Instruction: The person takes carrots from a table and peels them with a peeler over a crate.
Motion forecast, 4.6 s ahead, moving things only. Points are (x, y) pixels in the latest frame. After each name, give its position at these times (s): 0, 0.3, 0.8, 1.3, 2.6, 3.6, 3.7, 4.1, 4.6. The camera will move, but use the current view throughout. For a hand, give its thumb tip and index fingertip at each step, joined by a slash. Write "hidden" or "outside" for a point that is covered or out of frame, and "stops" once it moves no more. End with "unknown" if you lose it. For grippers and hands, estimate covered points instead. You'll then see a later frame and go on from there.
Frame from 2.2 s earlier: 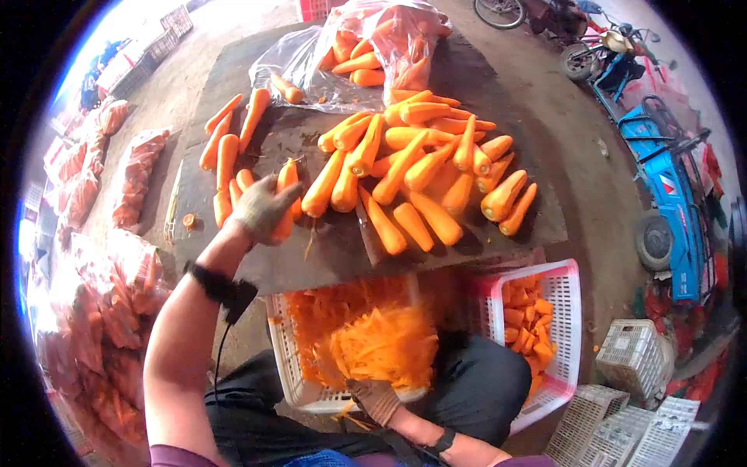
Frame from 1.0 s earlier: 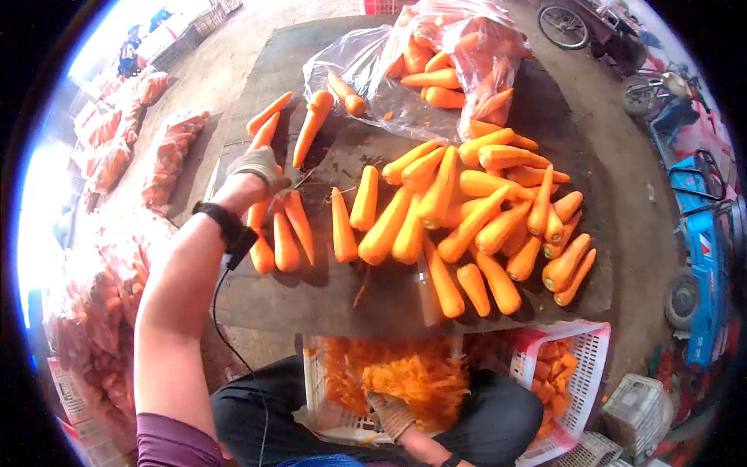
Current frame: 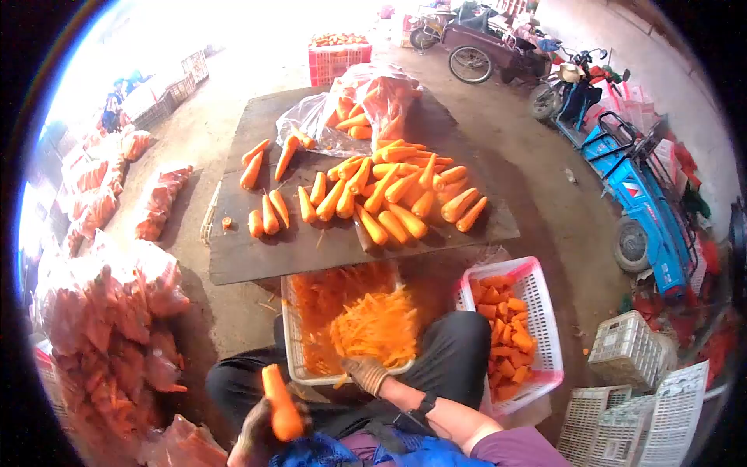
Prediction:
thick orange carrot: (281, 403) (318, 350) (319, 352) (327, 387) (316, 359) (321, 350) (323, 347) (327, 393) (320, 349)
metal vegetable peeler: (340, 354) (362, 351) (330, 364) (338, 351) (333, 357) (327, 361) (329, 361) (339, 353) (326, 363)
left hand: (263, 399)/(292, 401) (304, 334)/(331, 340) (304, 339)/(323, 339) (316, 372)/(334, 376) (301, 341)/(321, 348) (309, 333)/(328, 340) (310, 332)/(329, 338) (315, 372)/(335, 386) (309, 335)/(327, 345)
right hand: (342, 360)/(351, 373) (369, 363)/(370, 360) (348, 371)/(360, 378) (354, 357)/(363, 365) (352, 359)/(358, 375) (347, 377)/(351, 375) (347, 376)/(353, 375) (349, 358)/(360, 363) (348, 366)/(354, 382)

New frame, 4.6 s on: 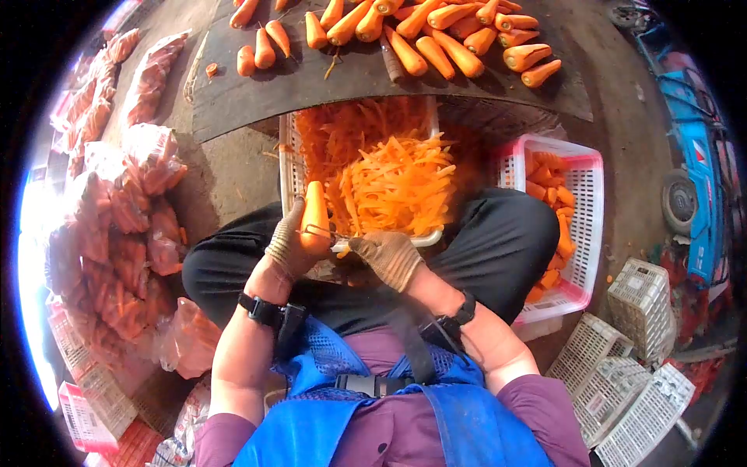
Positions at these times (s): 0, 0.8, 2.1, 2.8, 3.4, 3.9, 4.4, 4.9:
thick orange carrot: (315, 216) (312, 226) (321, 255) (322, 215) (303, 247) (323, 248) (310, 233) (326, 258)
metal vegetable peeler: (324, 233) (333, 224) (338, 228) (331, 227) (333, 221) (337, 223) (330, 229) (340, 217)
left hand: (302, 195)/(327, 207) (301, 202)/(325, 214) (319, 230)/(339, 239) (307, 192)/(331, 202) (288, 217)/(315, 230) (315, 214)/(337, 229) (298, 206)/(323, 219) (324, 234)/(339, 242)
right hand: (353, 242)/(361, 260) (358, 231)/(363, 251) (358, 233)/(371, 241) (351, 239)/(363, 250) (355, 230)/(369, 240) (355, 229)/(368, 240) (355, 234)/(362, 254) (359, 225)/(371, 238)

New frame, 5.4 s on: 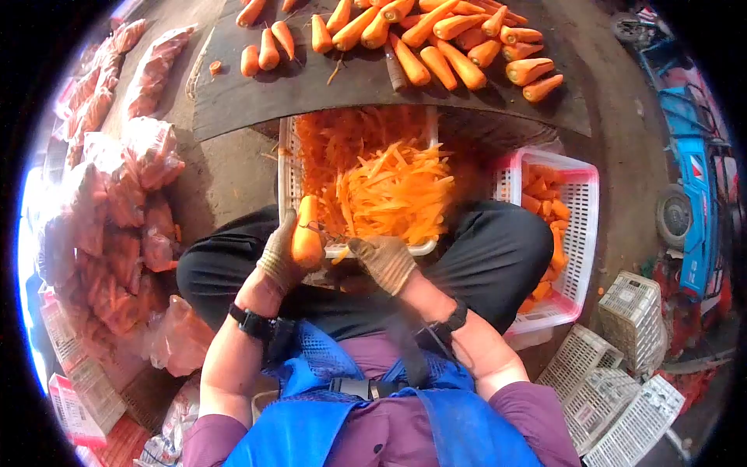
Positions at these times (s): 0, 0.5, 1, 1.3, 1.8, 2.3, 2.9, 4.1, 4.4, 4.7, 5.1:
thick orange carrot: (307, 232) (319, 300) (311, 223) (321, 268) (312, 227) (318, 283) (328, 243) (321, 235) (326, 226) stops
metal vegetable peeler: (327, 233) (340, 219) (324, 233) (342, 219) (327, 231) (336, 212) (349, 218) (353, 212) (339, 221) (347, 212) (345, 214)
left hand: (294, 209)/(319, 221) (310, 269)/(337, 282) (292, 197)/(323, 210) (317, 240)/(340, 248) (293, 205)/(322, 216) (307, 255)/(336, 264) (316, 239)/(333, 228) (337, 256)/(323, 234) (340, 244)/(328, 226) (341, 246)/(341, 236) (340, 240)/(337, 229)
right hand: (352, 240)/(353, 264) (350, 237)/(368, 236) (353, 240)/(357, 262) (361, 227)/(368, 240) (354, 236)/(355, 257) (356, 222)/(366, 238) (360, 231)/(371, 249) (368, 227)/(375, 247) (354, 235)/(365, 244) (365, 218)/(375, 233) (360, 225)/(372, 238)

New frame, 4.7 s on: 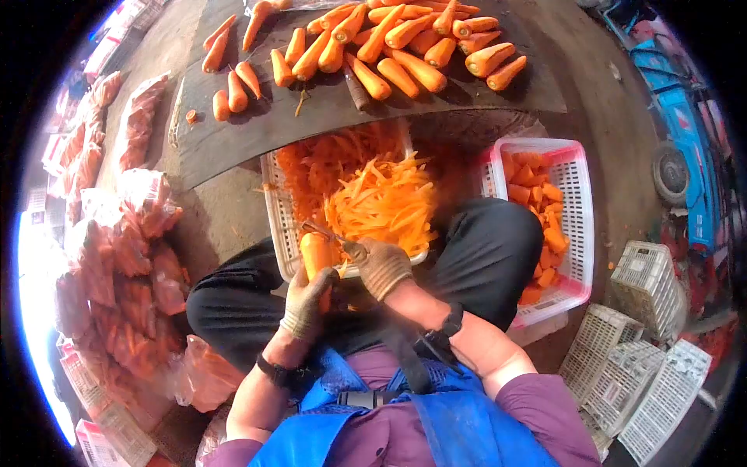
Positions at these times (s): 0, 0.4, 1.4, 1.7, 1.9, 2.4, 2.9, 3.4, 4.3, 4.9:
metal vegetable peeler: (331, 236) (330, 239) (348, 224) (342, 227) (336, 233) (336, 225) (344, 217) (343, 226) (335, 220) (342, 209)
left hand: (327, 270)/(328, 260) (327, 264)/(325, 254) (301, 265)/(322, 250) (312, 256)/(328, 254) (332, 252)/(333, 253) (329, 255)/(328, 249) (315, 252)/(327, 242) (335, 249)/(332, 244) (336, 241)/(334, 237) (306, 246)/(330, 243)
right hand: (347, 240)/(363, 251) (343, 247)/(360, 257) (359, 233)/(368, 245) (354, 237)/(364, 248) (345, 241)/(358, 250) (352, 237)/(362, 247) (357, 231)/(365, 242) (354, 233)/(365, 244) (352, 234)/(365, 244) (360, 226)/(372, 239)

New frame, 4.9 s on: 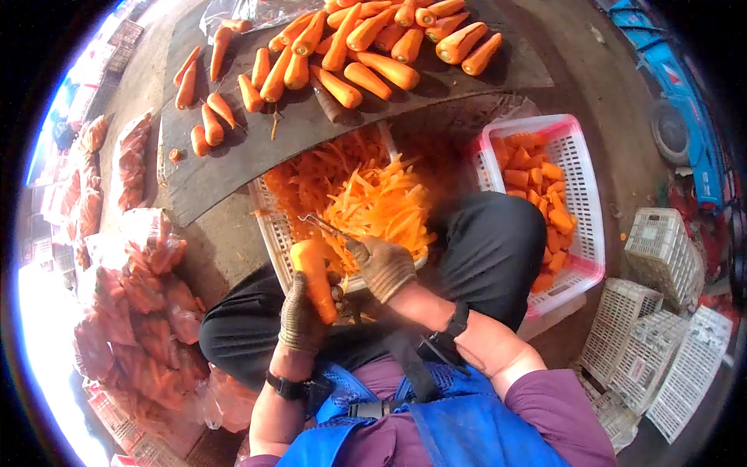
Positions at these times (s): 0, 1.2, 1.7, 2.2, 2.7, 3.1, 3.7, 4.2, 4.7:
thick orange carrot: (313, 277) (304, 287) (254, 258) (312, 67) (331, 24) (324, 38) stops
metal vegetable peeler: (329, 229) (342, 241) (337, 240) (326, 237) (320, 219) (311, 215) (326, 257) (326, 251) (336, 257)
tapered carrot with thin root: (212, 126) (212, 126) (212, 126) (212, 126) (212, 126) (212, 126) (213, 118) (188, 387) (293, 280)
left hand: (297, 274)/(322, 264) (275, 283)/(322, 273) (217, 251)/(265, 246) (302, 40)/(308, 63) (299, 16)/(305, 29) (202, 114)/(196, 116) (220, 139)/(210, 136) (177, 405)/(197, 375) (269, 270)/(293, 265)
right hand: (348, 244)/(365, 253) (352, 252)/(369, 259) (348, 251)/(360, 258) (328, 238)/(344, 254) (320, 220)/(332, 236) (310, 216)/(323, 234) (332, 264)/(336, 271) (353, 274)/(349, 267) (353, 270)/(369, 286)

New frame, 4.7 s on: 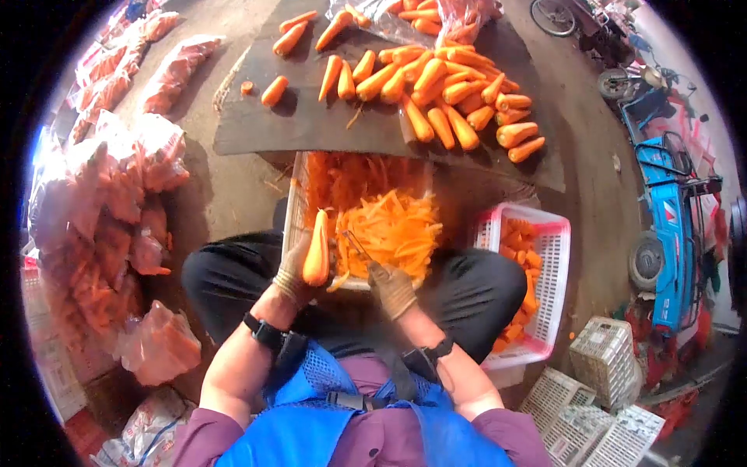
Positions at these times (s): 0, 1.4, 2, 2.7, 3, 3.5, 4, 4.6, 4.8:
metal vegetable peeler: (360, 249) (334, 270) (349, 251) (339, 262) (357, 251) (343, 258) (337, 267) (343, 258) (335, 259)
tapered carrot with thin root: (316, 250) (325, 254) (315, 288) (330, 249) (324, 294) (318, 251) (332, 258) (318, 260) (327, 245)
left hand: (307, 229)/(328, 236) (327, 238)/(338, 248) (312, 264)/(329, 281) (331, 232)/(341, 245) (329, 271)/(340, 288) (331, 258)/(330, 255) (337, 236)/(351, 254) (320, 239)/(334, 254) (335, 229)/(344, 241)
right hand: (371, 264)/(373, 285) (355, 277)/(361, 285) (365, 259)/(367, 273) (355, 278)/(361, 282) (368, 257)/(371, 273) (366, 267)/(366, 285) (357, 272)/(363, 279) (362, 267)/(363, 280) (357, 270)/(360, 285)

